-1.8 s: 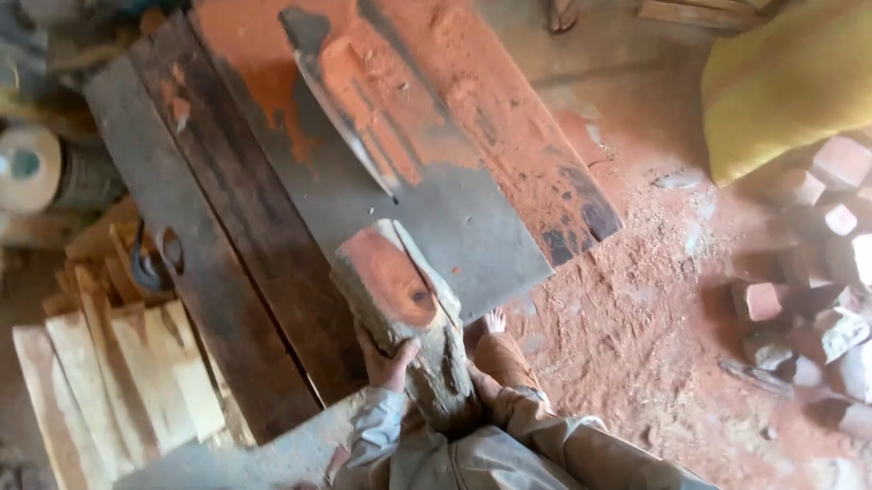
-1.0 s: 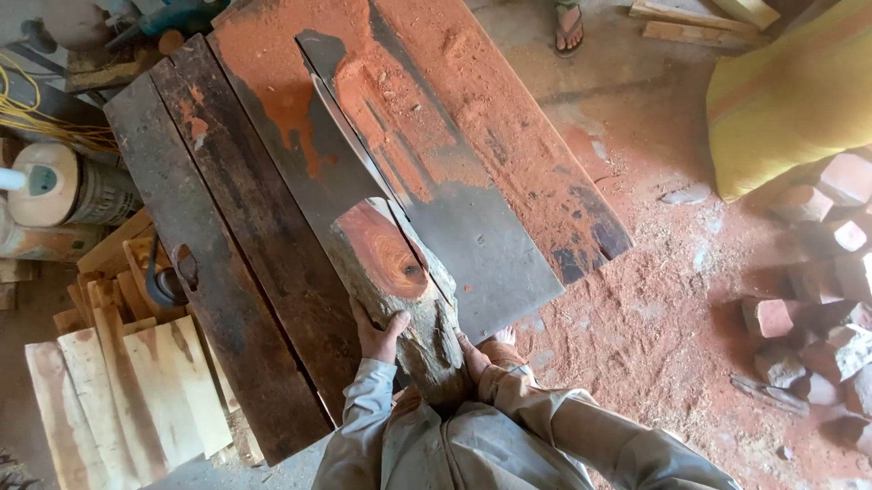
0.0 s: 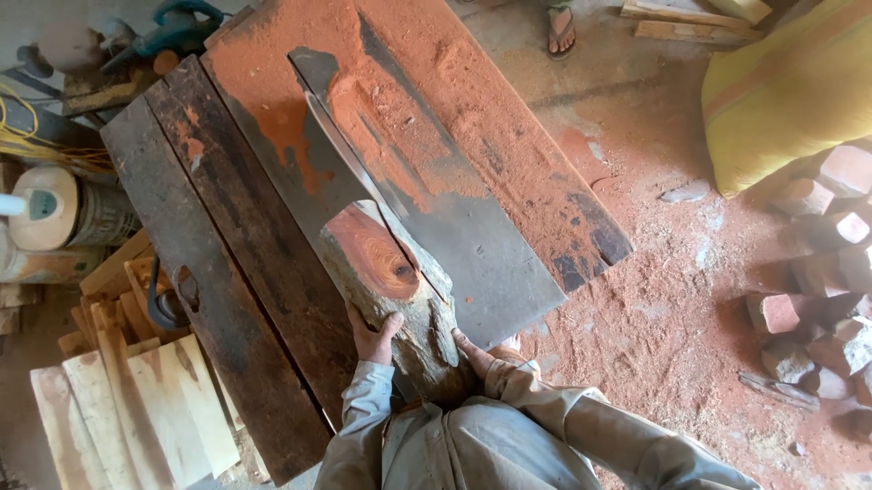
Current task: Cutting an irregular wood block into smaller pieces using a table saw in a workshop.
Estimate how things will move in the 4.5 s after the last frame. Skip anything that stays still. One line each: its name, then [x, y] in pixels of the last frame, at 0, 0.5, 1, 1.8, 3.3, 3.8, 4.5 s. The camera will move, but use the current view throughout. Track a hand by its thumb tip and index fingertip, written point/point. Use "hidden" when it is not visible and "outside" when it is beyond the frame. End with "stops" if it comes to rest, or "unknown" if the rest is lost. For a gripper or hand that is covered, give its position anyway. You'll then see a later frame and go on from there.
rough log with reddish core: [396, 297] [388, 281] [384, 276] [383, 267] [370, 245] [363, 236] [353, 224]
left hand: [408, 308]/[351, 297] [400, 293]/[345, 283] [401, 283]/[348, 276] [385, 278]/[341, 265] [366, 248]/[329, 240] [351, 237]/[327, 231] [355, 220]/[310, 222]
right hand: [478, 323]/[467, 344] [424, 360]/[445, 351] [422, 348]/[444, 345] [423, 332]/[431, 335] [409, 308]/[426, 315] [402, 299]/[420, 311] [391, 288]/[408, 314]

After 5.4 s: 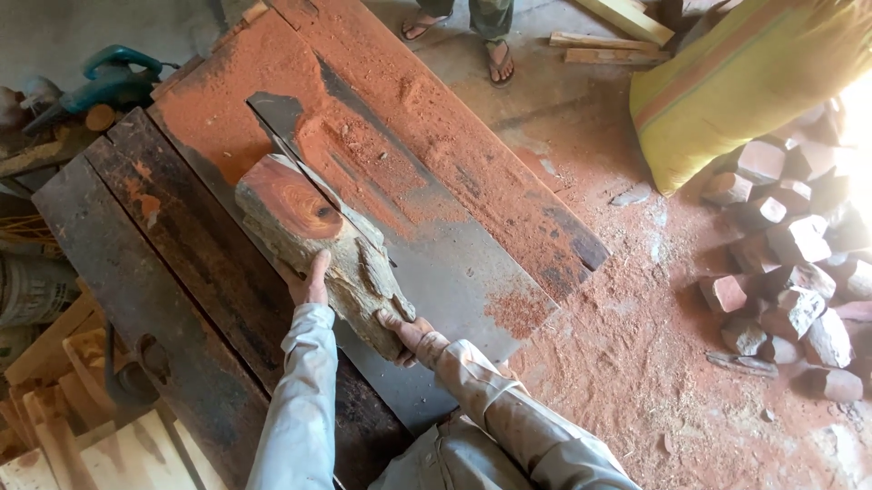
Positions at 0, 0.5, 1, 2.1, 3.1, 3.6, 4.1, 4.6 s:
rough log with reddish core: [327, 252] [336, 261] [416, 362] [425, 394] [377, 333] [380, 324] [370, 315] [351, 288]
thin reddish wood slab: hidden hidden [475, 402] [791, 478] [812, 483] stops
left hand: [343, 247]/[293, 257] [347, 258]/[296, 270] [366, 387]/[402, 363] [433, 434]/[380, 414] [383, 353]/[333, 348] [393, 341]/[337, 336] [377, 333]/[328, 328] [353, 304]/[307, 303]
right hand: [377, 316]/[397, 334] [386, 326]/[402, 341] [500, 415]/[495, 415] [731, 470]/[726, 478] [441, 404]/[458, 382] [445, 391]/[460, 373] [436, 382]/[452, 366] [416, 367]/[442, 355]

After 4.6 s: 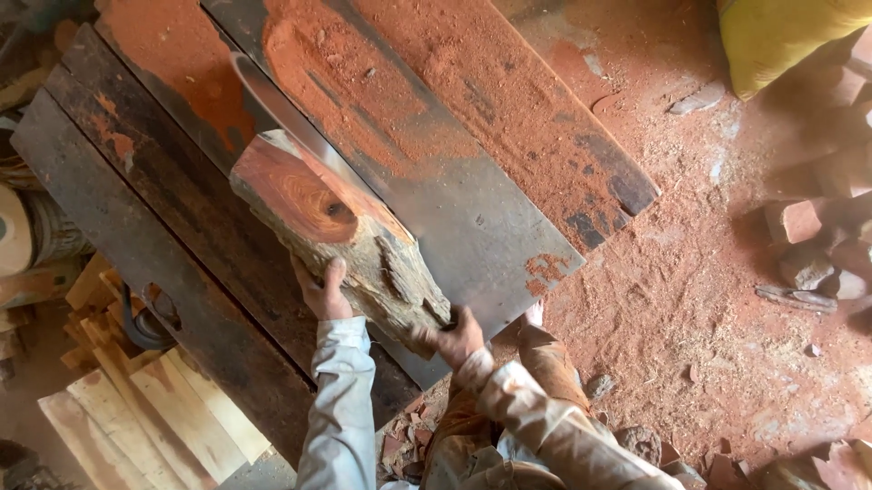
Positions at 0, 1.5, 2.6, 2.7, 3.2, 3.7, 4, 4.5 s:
rough log with reddish core: [341, 238] [353, 321] [470, 325] [469, 337] [461, 319] [452, 268] [485, 288] [475, 298]
left hand: [343, 257]/[295, 255] [330, 345]/[342, 328] [501, 355]/[494, 309] [501, 369]/[477, 321] [423, 386]/[400, 394] [392, 332]/[369, 343] [423, 363]/[413, 370] [425, 358]/[404, 370]
right hand: [412, 324]/[444, 306] [437, 381]/[449, 363] [585, 313]/[598, 267] [578, 304]/[598, 248] [540, 293]/[544, 230] [547, 196]/[545, 167] [577, 205]/[578, 162] [554, 240]/[551, 208]

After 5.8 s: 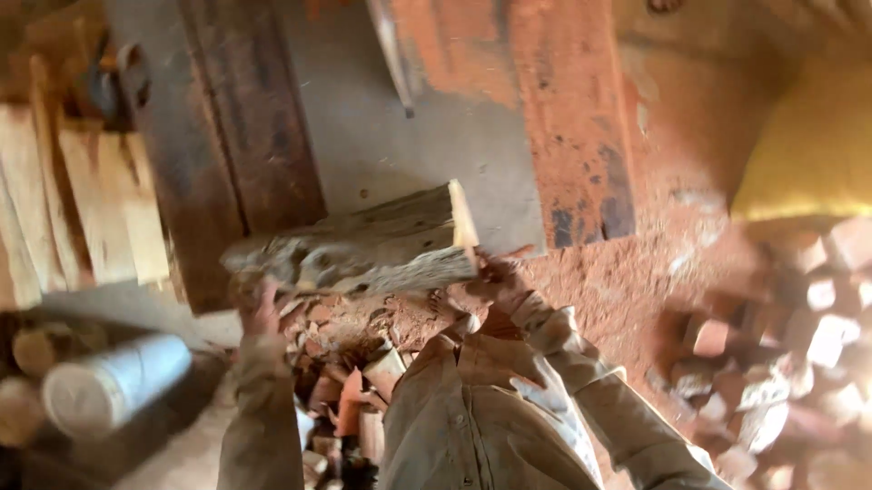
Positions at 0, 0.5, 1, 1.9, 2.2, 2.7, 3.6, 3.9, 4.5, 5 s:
rough log with reddish core: [361, 248] [358, 247] [325, 221] [323, 179] [321, 180] [318, 165] [314, 150] [314, 144] [312, 135] [308, 123]
left hand: [268, 270]/[239, 274] [270, 268]/[234, 271] [310, 240]/[253, 210] [374, 225]/[354, 165] [374, 224]/[348, 162] [367, 211]/[345, 147] [363, 196]/[339, 131] [362, 194]/[340, 127] [360, 186]/[336, 117] [357, 176]/[333, 104]
right hand: [458, 285]/[465, 250] [459, 280]/[473, 243] [452, 259]/[471, 208] [461, 187]/[464, 157] [448, 147]/[450, 140] [453, 133]/[448, 128] [449, 120]/[442, 111] [447, 116]/[440, 109] [448, 108]/[439, 99] [446, 96]/[437, 88]

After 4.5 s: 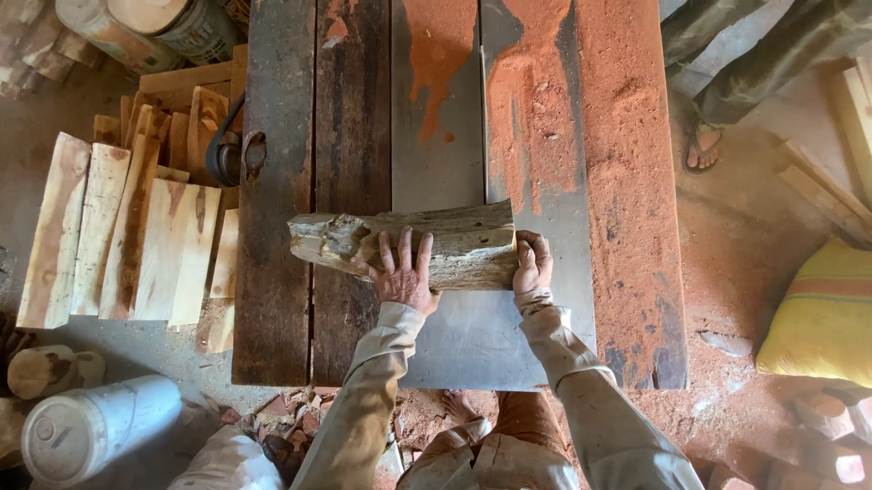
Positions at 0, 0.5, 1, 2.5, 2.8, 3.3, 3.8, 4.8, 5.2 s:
rough log with reddish core: [405, 246] [404, 236] [404, 226] [405, 203] [405, 195] [405, 182] [402, 169] [402, 147] [401, 174]
short bark-edged wood slice: hidden hidden hidden hidden hidden hidden hidden [494, 157] [495, 181]
left hand: [429, 293]/[427, 234] [428, 283]/[427, 223] [428, 274]/[427, 213] [441, 256]/[438, 193] [440, 247]/[438, 184] [439, 234]/[438, 170] [438, 224]/[435, 159] [440, 198]/[432, 136] [442, 223]/[437, 161]
right hand: [524, 242]/[517, 232] [524, 231]/[517, 223] [523, 221]/[515, 214] [523, 200]/[516, 192] [523, 192]/[516, 184] [522, 181]/[515, 173] [520, 172]/[513, 164] [515, 149]/[509, 140] [516, 178]/[509, 169]

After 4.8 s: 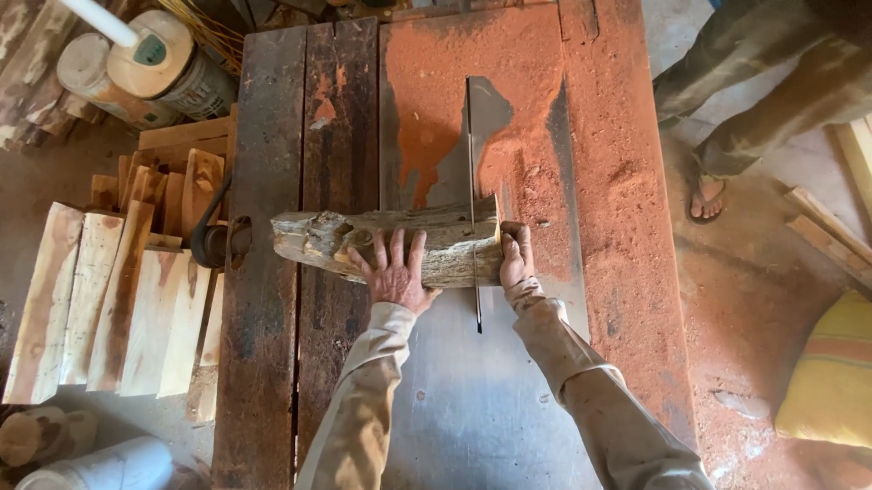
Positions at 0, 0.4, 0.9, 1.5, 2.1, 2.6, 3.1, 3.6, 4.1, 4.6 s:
rough log with reddish core: [388, 245] [388, 272] [390, 450] [381, 458] [390, 464] outside [437, 479] [406, 466] [397, 458] [404, 462]
short bark-edged wood slice: [486, 245] [489, 270] [504, 466] outside outside hidden hidden hidden hidden hidden
left hand: [431, 290]/[420, 232] [432, 318]/[426, 257] outside/[434, 471] outside/[432, 465] outside/[437, 474] outside/[446, 485] outside/[447, 478] outside/[449, 480] outside/[442, 473] outside/[447, 481]
right hand: [508, 238]/[502, 227] [510, 266]/[502, 257] [527, 481]/[525, 460] outside outside outside outside outside/[471, 471] outside/[463, 474] outside

